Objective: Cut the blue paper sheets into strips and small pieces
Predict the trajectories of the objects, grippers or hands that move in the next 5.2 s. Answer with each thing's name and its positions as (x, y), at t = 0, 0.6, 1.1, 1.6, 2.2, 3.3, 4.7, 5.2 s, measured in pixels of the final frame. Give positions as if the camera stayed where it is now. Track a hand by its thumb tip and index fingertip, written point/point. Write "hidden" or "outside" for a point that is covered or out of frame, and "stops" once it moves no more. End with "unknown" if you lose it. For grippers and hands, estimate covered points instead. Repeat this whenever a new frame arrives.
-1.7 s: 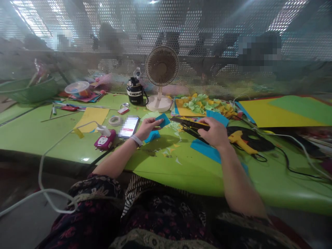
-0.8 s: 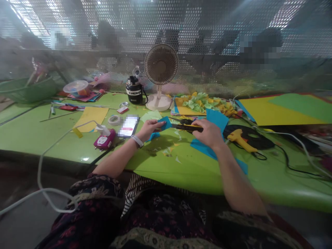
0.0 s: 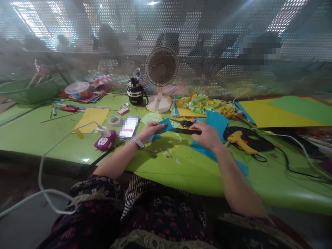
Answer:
black scissors with yellow handles: (187, 131) (181, 137) (177, 146) (174, 144) stops
small folded blue paper piece: (165, 126) (165, 126) (153, 134) (152, 135) (152, 135) hidden hidden hidden
blue paper rectangle: hidden hidden hidden hidden (208, 142) (164, 128) (167, 127) (167, 127)
left hand: (167, 125)/(163, 128) (167, 124)/(161, 128) (154, 137)/(146, 134) (154, 133)/(144, 132) (158, 126)/(153, 127) (166, 121)/(166, 123) (171, 125)/(170, 126) (171, 125)/(170, 126)
right hand: (192, 134)/(188, 130) (189, 138)/(184, 135) (184, 147)/(181, 145) (205, 148)/(209, 145) (210, 143)/(208, 137) (167, 136)/(165, 136) (171, 129)/(172, 136) (171, 129)/(173, 137)

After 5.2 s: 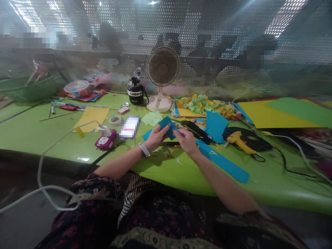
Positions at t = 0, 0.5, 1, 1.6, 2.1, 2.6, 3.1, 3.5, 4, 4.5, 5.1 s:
blue paper rectangle: (168, 127) (168, 127) (168, 128) (167, 128) (169, 125) (168, 125) (172, 124) (172, 125) (170, 124) (173, 120) (166, 126)
left hand: (172, 125)/(171, 126) (172, 125)/(172, 125) (171, 126)/(171, 127) (171, 126)/(172, 127) (173, 129)/(170, 131) (174, 140)/(172, 139) (173, 140)/(169, 139) (171, 139)/(167, 140) (171, 138)/(168, 138) (168, 136)/(167, 135) (167, 123)/(164, 122)
right hand: (172, 129)/(174, 137) (173, 129)/(176, 131) (172, 130)/(175, 135) (169, 133)/(174, 137) (172, 129)/(177, 135) (170, 129)/(176, 135) (169, 134)/(174, 137) (173, 140)/(177, 142) (171, 136)/(177, 138) (174, 133)/(179, 135) (169, 139)/(175, 140)

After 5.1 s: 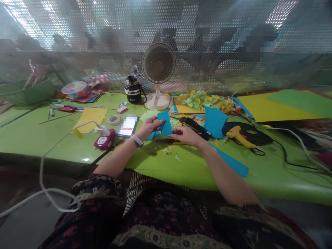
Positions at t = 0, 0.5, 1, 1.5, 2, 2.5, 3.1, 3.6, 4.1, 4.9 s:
black scissors with yellow handles: (174, 141) (176, 136) (183, 121) (178, 124) (176, 126) (175, 127) (173, 136) (172, 140) stops
blue paper rectangle: (164, 123) (162, 120) (159, 117) (159, 119) (159, 119) (158, 119) (156, 118) (167, 127) (163, 125) (170, 124)
left hand: (165, 121)/(162, 119) (162, 117)/(159, 118) (159, 115)/(156, 116) (160, 117)/(157, 117) (161, 117)/(157, 117) (160, 115)/(156, 116) (158, 114)/(153, 117) (169, 125)/(165, 124) (167, 120)/(161, 122) (166, 119)/(168, 123)
right hand: (167, 137)/(174, 137) (176, 139)/(179, 138) (183, 124)/(180, 120) (181, 128)/(177, 123) (180, 128)/(175, 123) (179, 129)/(173, 125) (175, 139)/(170, 136) (167, 130)/(176, 136) (179, 127)/(181, 127) (172, 124)/(175, 127)

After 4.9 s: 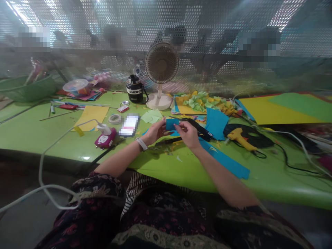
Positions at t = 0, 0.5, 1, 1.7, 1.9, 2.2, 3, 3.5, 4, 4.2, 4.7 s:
black scissors with yellow handles: (173, 140) (173, 140) (173, 140) (173, 140) (173, 140) (173, 140) (173, 140) (173, 140) (173, 137) (176, 127) (186, 117)
blue paper rectangle: (172, 124) (172, 124) (172, 124) (173, 127) (173, 125) (171, 124) (173, 126) (169, 124) (163, 117) (160, 113) (159, 114)
left hand: (168, 119)/(170, 123) (173, 128)/(174, 125) (173, 128)/(173, 126) (175, 131)/(173, 133) (175, 129)/(173, 131) (174, 127)/(171, 130) (171, 131)/(168, 132) (169, 124)/(163, 126) (163, 115)/(158, 119) (159, 111)/(155, 115) (159, 111)/(154, 117)
right hand: (174, 124)/(176, 128) (174, 125)/(177, 128) (173, 125)/(178, 129) (176, 122)/(179, 126) (172, 125)/(178, 132) (173, 125)/(178, 132) (175, 123)/(180, 131) (170, 131)/(176, 133) (175, 141)/(175, 138) (180, 131)/(180, 128) (190, 119)/(189, 116)

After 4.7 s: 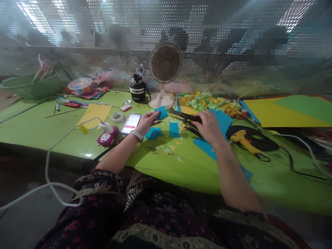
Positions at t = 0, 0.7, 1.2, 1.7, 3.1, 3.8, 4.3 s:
black scissors with yellow handles: (189, 118) (183, 122) (181, 122) (182, 123) (171, 147) stops
blue paper rectangle: (161, 113) (165, 118) (165, 119) (164, 119) (155, 132) hidden hidden
small blue paper square: (174, 130) (174, 130) (174, 130) (174, 130) (175, 130) (168, 128) (169, 127)
left hand: (161, 111)/(156, 116) (167, 116)/(160, 121) (167, 117)/(162, 121) (166, 116)/(160, 119) (155, 134)/(145, 132) (172, 124)/(167, 127) (171, 124)/(169, 124)
right hand: (192, 120)/(192, 116) (187, 125)/(184, 120) (186, 126)/(182, 121) (186, 126)/(182, 122) (175, 136)/(174, 135) (168, 136)/(166, 135) (170, 134)/(169, 136)

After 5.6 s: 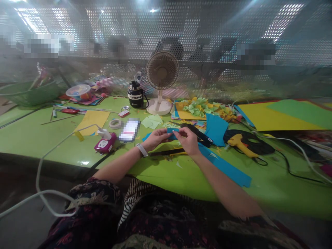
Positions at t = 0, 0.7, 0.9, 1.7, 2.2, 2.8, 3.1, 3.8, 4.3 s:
black scissors with yellow handles: (170, 152) (170, 152) (170, 152) (170, 152) (167, 152) (181, 127) (183, 127) (182, 127) (178, 130)
small blue paper square: (173, 133) (173, 135) (173, 135) (170, 131) (163, 125) (159, 121) (160, 122) (160, 122) (163, 125)
left hand: (172, 134)/(174, 133) (174, 137)/(174, 136) (175, 138)/(173, 140) (170, 130)/(166, 134) (164, 121)/(158, 125) (160, 118)/(155, 123) (160, 118)/(156, 123) (160, 118)/(155, 124) (164, 122)/(158, 127)
right hand: (172, 130)/(178, 134) (176, 128)/(179, 131) (176, 128)/(180, 132) (171, 132)/(177, 140) (168, 159)/(168, 152) (180, 131)/(180, 127) (184, 130)/(183, 126) (185, 130)/(183, 127) (180, 133)/(177, 130)

